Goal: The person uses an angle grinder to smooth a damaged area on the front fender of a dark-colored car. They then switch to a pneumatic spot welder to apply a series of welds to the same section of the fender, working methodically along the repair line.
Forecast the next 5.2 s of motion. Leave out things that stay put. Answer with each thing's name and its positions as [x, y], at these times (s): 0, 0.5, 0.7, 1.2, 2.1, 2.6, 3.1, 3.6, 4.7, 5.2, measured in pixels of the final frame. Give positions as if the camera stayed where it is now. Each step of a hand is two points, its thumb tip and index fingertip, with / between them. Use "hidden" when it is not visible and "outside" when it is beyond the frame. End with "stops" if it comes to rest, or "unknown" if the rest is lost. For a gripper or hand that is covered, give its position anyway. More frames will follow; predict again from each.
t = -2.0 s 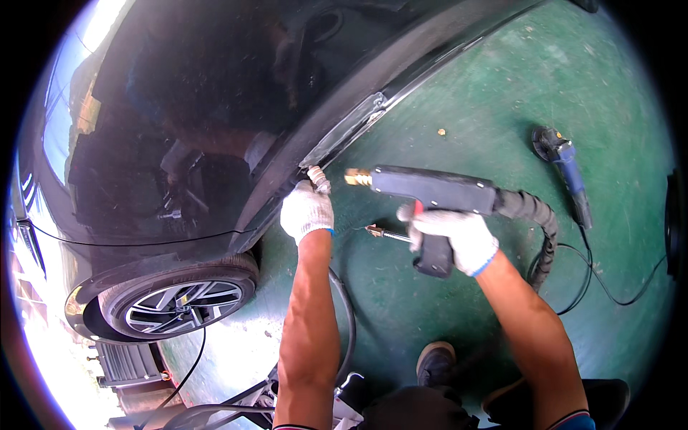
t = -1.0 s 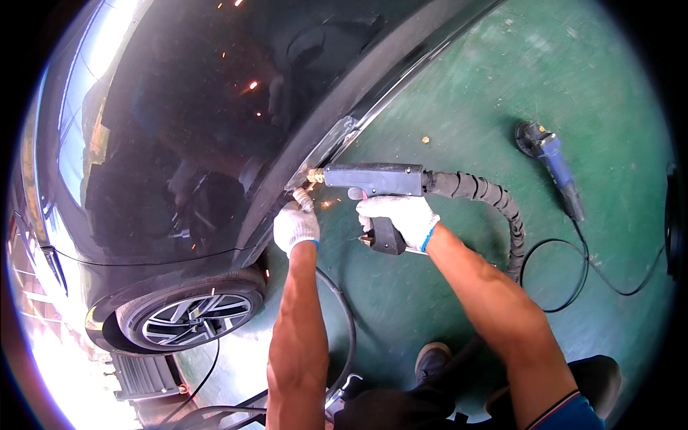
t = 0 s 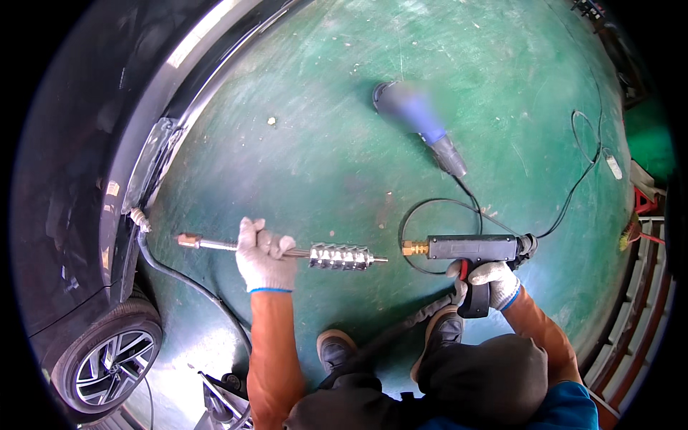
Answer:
grey spot welder gun: [473, 252] [471, 242] [475, 244] [568, 228] [459, 240] [444, 247] [436, 246] [435, 246] [441, 244] [439, 239]
chrome slide hammer with copper tip: [285, 252] [302, 259] [295, 264] [318, 218] [273, 192] [275, 181] [270, 181] [269, 180] [261, 174] [260, 182]
left hand: [245, 218]/[259, 226] [218, 217]/[237, 222] [216, 220]/[235, 227] [233, 182]/[272, 188] [253, 158]/[288, 175] [264, 150]/[291, 161] [263, 148]/[290, 158] [263, 149]/[289, 160] [188, 128]/[200, 133] [190, 129]/[188, 144]
right hand: [475, 278]/[454, 265] [481, 270]/[450, 244] [487, 272]/[452, 247] [553, 263]/[527, 243] [468, 261]/[445, 258] [453, 269]/[431, 267] [448, 269]/[425, 268] [445, 268]/[424, 268] [448, 270]/[425, 260] [452, 248]/[426, 245]

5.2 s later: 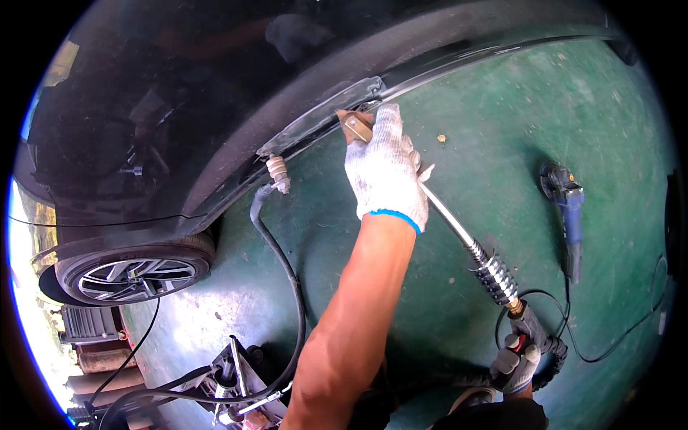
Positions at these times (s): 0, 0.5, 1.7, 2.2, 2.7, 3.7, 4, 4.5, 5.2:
grey spot welder gun: [531, 329] [529, 327] [526, 336] [525, 329] [524, 324] [518, 326] [518, 326] [525, 335] [523, 320]
chrome slide hammer with copper tip: [441, 207] [449, 197] [450, 204] [447, 200] [434, 207] [427, 204] [428, 205] [437, 208] [434, 200]
left hand: [393, 106]/[382, 121] [408, 96]/[396, 109] [400, 92]/[400, 100] [405, 94]/[401, 108] [391, 112]/[381, 127] [482, 225]/[482, 221] [483, 227]/[477, 221] [373, 94]/[373, 109] [381, 99]/[374, 107]
right hand: [537, 341]/[519, 329] [531, 347]/[517, 336] [525, 358]/[511, 338] [529, 349]/[512, 336] [525, 345]/[510, 326] [518, 346]/[501, 329] [520, 345]/[504, 325] [517, 359]/[503, 342] [525, 341]/[509, 319]

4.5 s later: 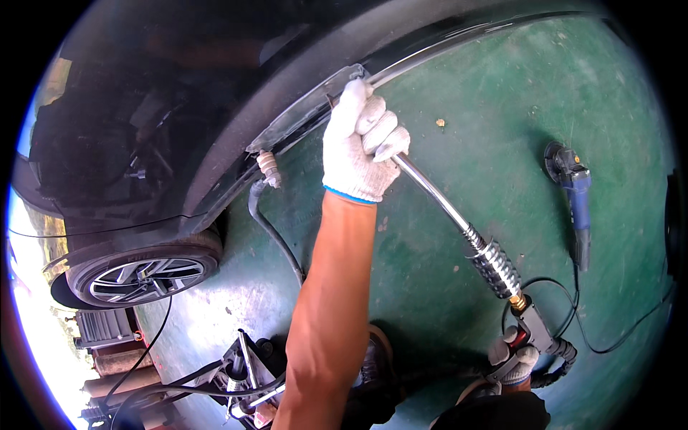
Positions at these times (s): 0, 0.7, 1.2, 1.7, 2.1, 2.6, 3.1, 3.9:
grey spot welder gun: [534, 329] [532, 313] [532, 314] [531, 315] [535, 315] [540, 329] [531, 313] [530, 312]
left hand: [364, 84]/[365, 99] [375, 89]/[368, 97] [375, 90]/[369, 96] [490, 209]/[487, 209] [445, 175]/[438, 170] [352, 85]/[363, 100] [372, 93]/[368, 103] [371, 94]/[364, 102]
right hand: [525, 354]/[511, 335] [534, 335]/[518, 311] [532, 337]/[516, 311] [532, 339]/[513, 322] [535, 335]/[518, 321] [536, 351]/[523, 327] [539, 329]/[522, 311] [540, 325]/[520, 307]

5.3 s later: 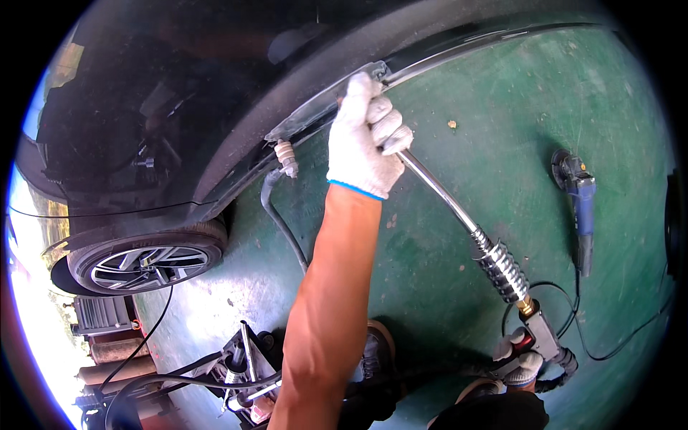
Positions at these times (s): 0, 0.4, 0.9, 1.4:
grey spot welder gun: [540, 334] [537, 316] stops
chrome slide hammer with copper tip: [448, 200] [437, 196] [438, 192] [430, 192]
left hand: [366, 78]/[372, 93] [372, 96]/[366, 106] [369, 90]/[363, 98] [458, 175]/[459, 176]
right hand: [527, 356]/[518, 332] [540, 336]/[524, 317] stops

